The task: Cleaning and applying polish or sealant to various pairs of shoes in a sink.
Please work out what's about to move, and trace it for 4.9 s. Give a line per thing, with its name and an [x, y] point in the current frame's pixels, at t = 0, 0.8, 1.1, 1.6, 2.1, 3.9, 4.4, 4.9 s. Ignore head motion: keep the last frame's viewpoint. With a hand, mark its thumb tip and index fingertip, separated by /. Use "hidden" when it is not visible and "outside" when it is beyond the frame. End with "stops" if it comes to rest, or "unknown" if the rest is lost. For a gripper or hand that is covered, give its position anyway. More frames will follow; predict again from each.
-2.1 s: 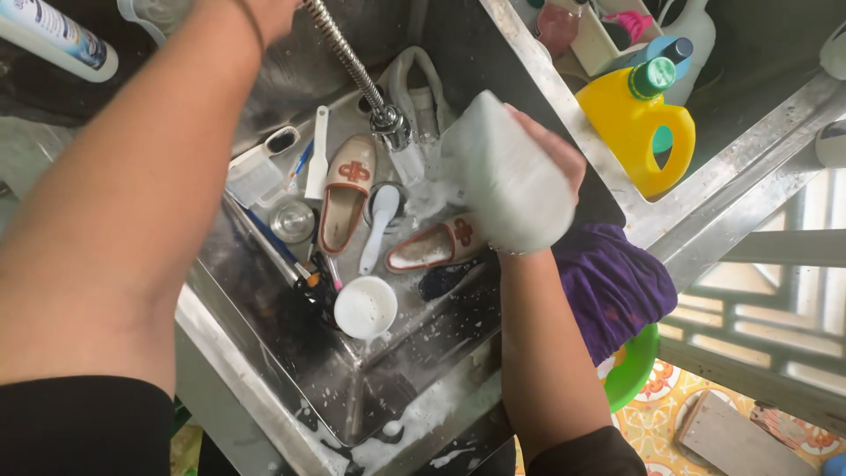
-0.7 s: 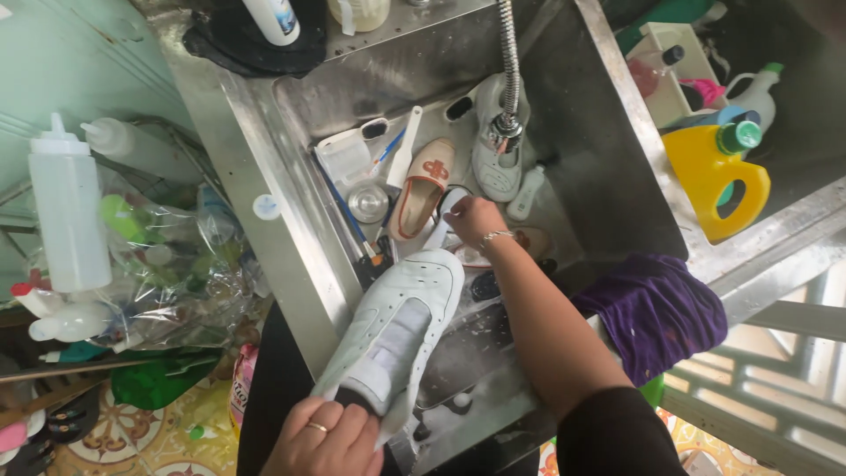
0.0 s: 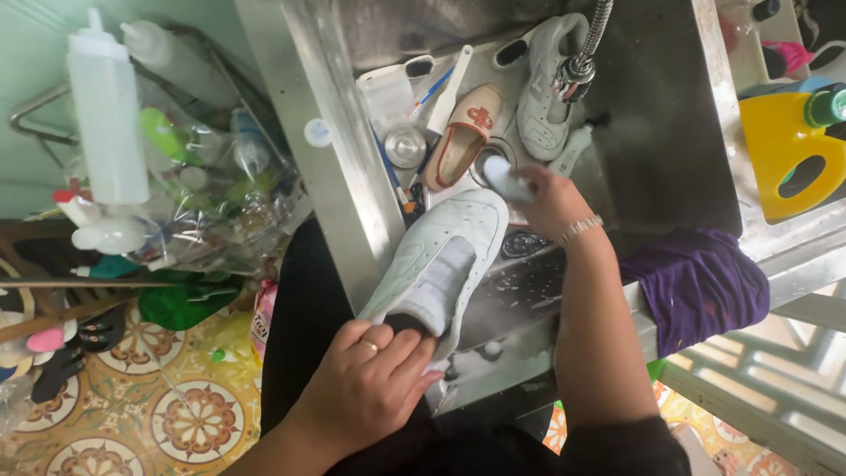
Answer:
white perforated sneaker: [436, 275] [421, 317] [442, 323] [465, 341] [474, 348] hidden [334, 252] [377, 169]
white oval-head shoe brush: [506, 180] [505, 265] [563, 374] [570, 446] [568, 464] [493, 157] stops
blue paintbrush with orange bristles: [391, 175] [391, 175] [391, 175] [391, 175] [391, 175] [391, 175] [489, 110] outside
left hand: [435, 379]/[431, 342] [396, 396]/[371, 373] [415, 395]/[412, 360] [447, 446]/[449, 402] [472, 453]/[461, 408] unknown
right hand: [513, 207]/[517, 174] [511, 257]/[514, 225] [543, 329]/[571, 290] [538, 377]/[556, 343] [540, 394]/[561, 367] [366, 123]/[368, 118] [502, 108]/[505, 100] outside

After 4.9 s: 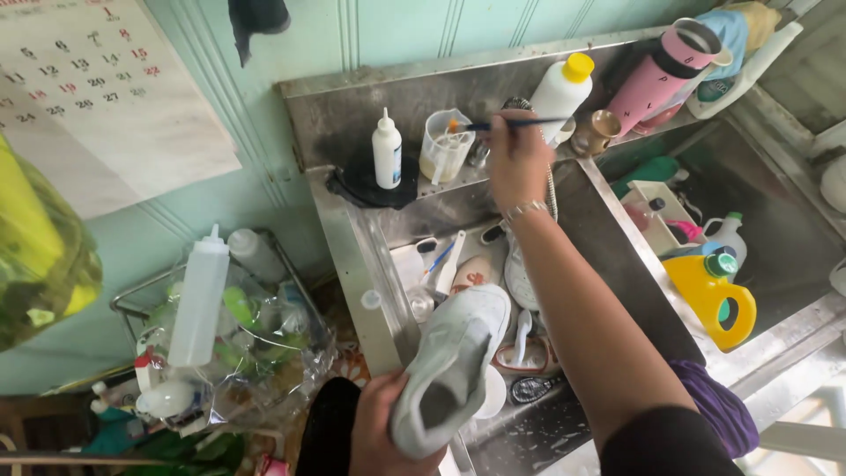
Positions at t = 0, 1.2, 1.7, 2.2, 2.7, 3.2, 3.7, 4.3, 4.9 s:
white perforated sneaker: [452, 368] [452, 346] [456, 342] [461, 346] [461, 346] [462, 344] [461, 346] [456, 344] [450, 345]
blue paintbrush with orange bristles: [505, 124] [521, 140] [549, 280] [560, 341] [568, 345] [538, 361] [567, 381] [555, 227] [526, 148]
left hand: [447, 462]/[407, 408] [447, 385]/[423, 331] [446, 381]/[425, 325] [450, 384]/[428, 327] [454, 382]/[431, 329] [452, 382]/[430, 326] [451, 383]/[430, 326] [447, 382]/[426, 323] [444, 384]/[423, 325]
right hand: [494, 124]/[499, 122] [501, 143]/[504, 144] [577, 276]/[568, 274] [570, 339]/[569, 335] [582, 345]/[578, 339] [558, 357]/[551, 353] [589, 380]/[587, 375] [554, 223]/[558, 220] [504, 143]/[508, 145]

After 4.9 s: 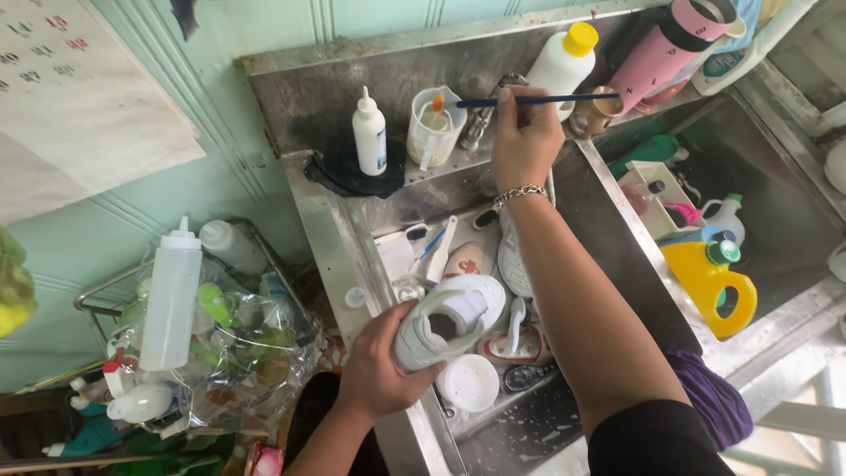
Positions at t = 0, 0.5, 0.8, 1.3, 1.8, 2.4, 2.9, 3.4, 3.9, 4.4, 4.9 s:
white perforated sneaker: [447, 321] [450, 322] [457, 321] [460, 326] [457, 320] [463, 319] [470, 319] [476, 313] [470, 259] [451, 246] [459, 263]
beige espadrille with orange trim: [516, 344] [516, 344] [516, 344] [516, 344] [516, 344] [516, 344] [516, 344] [516, 344] [516, 344] [586, 330] [622, 302]
blue paintbrush with orange bristles: [526, 100] [567, 269] [579, 351] [589, 352] [558, 322] [548, 327] [568, 325] [483, 331] [491, 324] stops
left hand: [442, 362]/[417, 302] [443, 359]/[416, 301] [446, 359]/[422, 301] [447, 359]/[423, 300] [447, 358]/[422, 299] [450, 354]/[426, 299] [451, 354]/[427, 298] [457, 349]/[428, 294] [475, 277]/[436, 252] [451, 273]/[402, 247] [488, 285]/[468, 261]
right hand: [502, 95]/[506, 97] [592, 261]/[589, 260] [596, 345]/[591, 342] [597, 347]/[592, 341] [559, 316]/[560, 310] [554, 320]/[553, 314] [561, 320]/[562, 318] [504, 320]/[501, 302] [513, 335]/[522, 329] [495, 333]/[495, 331] [552, 309]/[559, 309]

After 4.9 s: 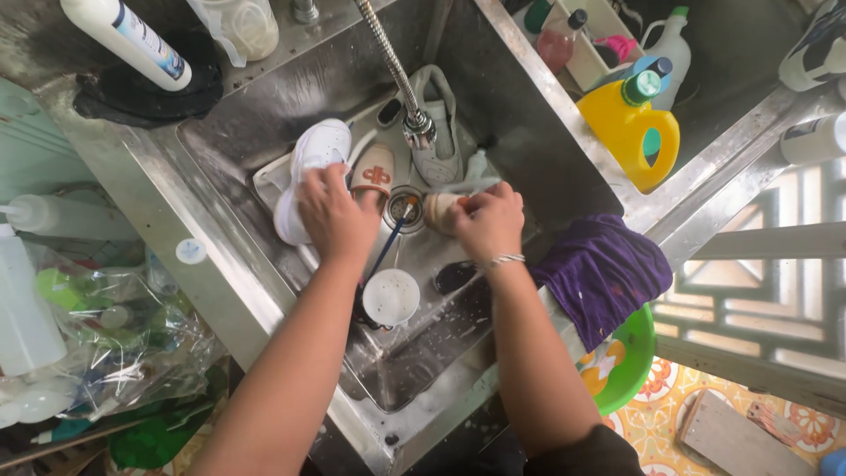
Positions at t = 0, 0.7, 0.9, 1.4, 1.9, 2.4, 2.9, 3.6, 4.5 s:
beige espadrille with orange trim: [452, 212] [294, 292] [277, 305] [248, 289] [277, 307] [285, 245] [149, 249] [206, 188] [221, 185]
beige espadrille with orange trim: [373, 177] [373, 177] [365, 201] [419, 198] [492, 208] [478, 196] stops
long white scrub brush with blue bristles: [360, 145] [360, 145] [360, 145] [360, 145] hidden hidden hidden hidden [331, 33]
left hand: [373, 196]/[341, 172] [299, 318]/[301, 271] [287, 335]/[276, 275] [295, 334]/[263, 261] [318, 339]/[275, 265] [335, 286]/[283, 236] [288, 299]/[185, 289] [282, 277]/[204, 251] [283, 269]/[221, 236]
right hand: [455, 208]/[465, 205] [387, 230]/[390, 218] [363, 259]/[365, 232] [444, 221]/[437, 203] [509, 230]/[507, 216] [406, 259]/[403, 244] [390, 233]/[389, 224] [357, 165]/[342, 154] outside

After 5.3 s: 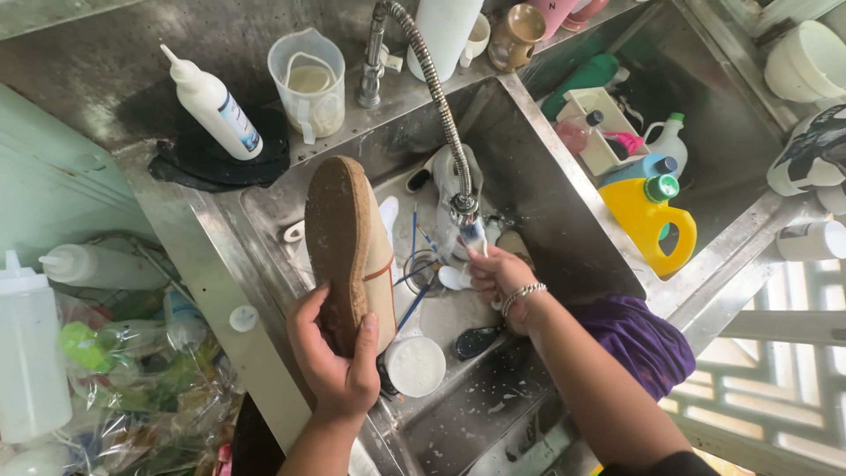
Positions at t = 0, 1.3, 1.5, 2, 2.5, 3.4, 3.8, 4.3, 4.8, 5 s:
white sneaker with N logo: [456, 196] [456, 196] [456, 196] [456, 196] [447, 185] [485, 303] [442, 275] [368, 169] [371, 141] [362, 159]
beige espadrille with orange trim: [350, 258] [379, 249] [392, 258] [503, 267] [494, 297] stops
blue paintbrush with orange bristles: [418, 299] [418, 299] [418, 299] [418, 299] [418, 299] [418, 299] [418, 299] [418, 299] [402, 295] [467, 271]
long white scrub brush with blue bristles: [475, 243] [422, 201] [436, 285] [444, 309] stops
left hand: [369, 319]/[325, 286] [387, 294]/[354, 264] [391, 292]/[363, 263] [480, 306]/[472, 295] [350, 221]/[355, 222] [385, 231]/[429, 254] [366, 269]/[428, 274] [320, 247]/[354, 216] [386, 247]/[342, 182] [387, 249]/[336, 182]
right hand: [470, 253]/[474, 256] [418, 236]/[424, 228] [447, 311]/[457, 294] [495, 286]/[515, 244] [433, 233]/[474, 193] [549, 369]/[526, 266] [515, 271]/[480, 202] [391, 306]/[385, 299] [421, 295]/[410, 287] [453, 270]/[449, 263]

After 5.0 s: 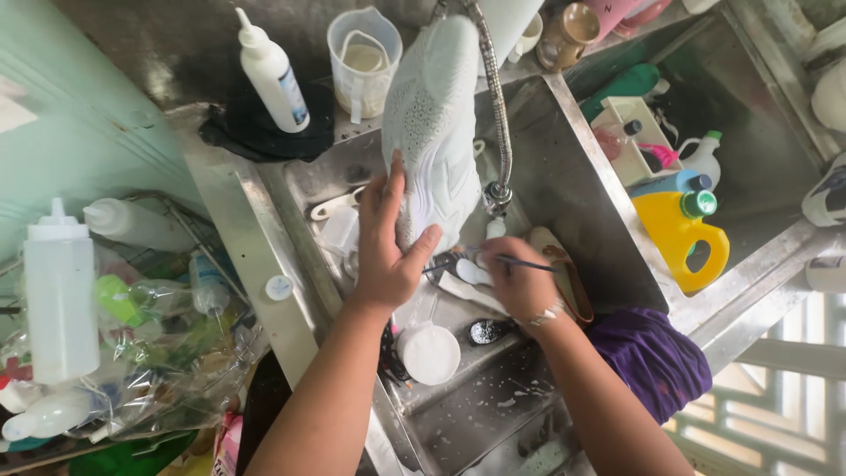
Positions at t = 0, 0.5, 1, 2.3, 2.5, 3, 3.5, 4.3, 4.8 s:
white sneaker with N logo: [432, 139] [403, 229] [398, 226] [410, 218] [409, 212] [411, 203] [411, 202] [367, 199] [323, 165]
blue paintbrush with orange bristles: [513, 260] [528, 94] [405, 11] [532, 215] [537, 243] [553, 311] [607, 314] [421, 23] [570, 189]
left hand: [440, 230]/[399, 159] [395, 254]/[400, 223] [382, 257]/[403, 235] [384, 245]/[413, 233] [383, 246]/[411, 226] [382, 245]/[409, 223] [383, 248]/[410, 224] [382, 274]/[365, 217] [349, 249]/[330, 195]
right hand: [489, 261]/[486, 253] [534, 92]/[542, 80] [397, 27]/[399, 26] [566, 203]/[568, 202] [574, 229]/[579, 225] [559, 280]/[583, 275] [607, 285]/[629, 282] [404, 34]/[410, 31] [580, 168]/[590, 170]

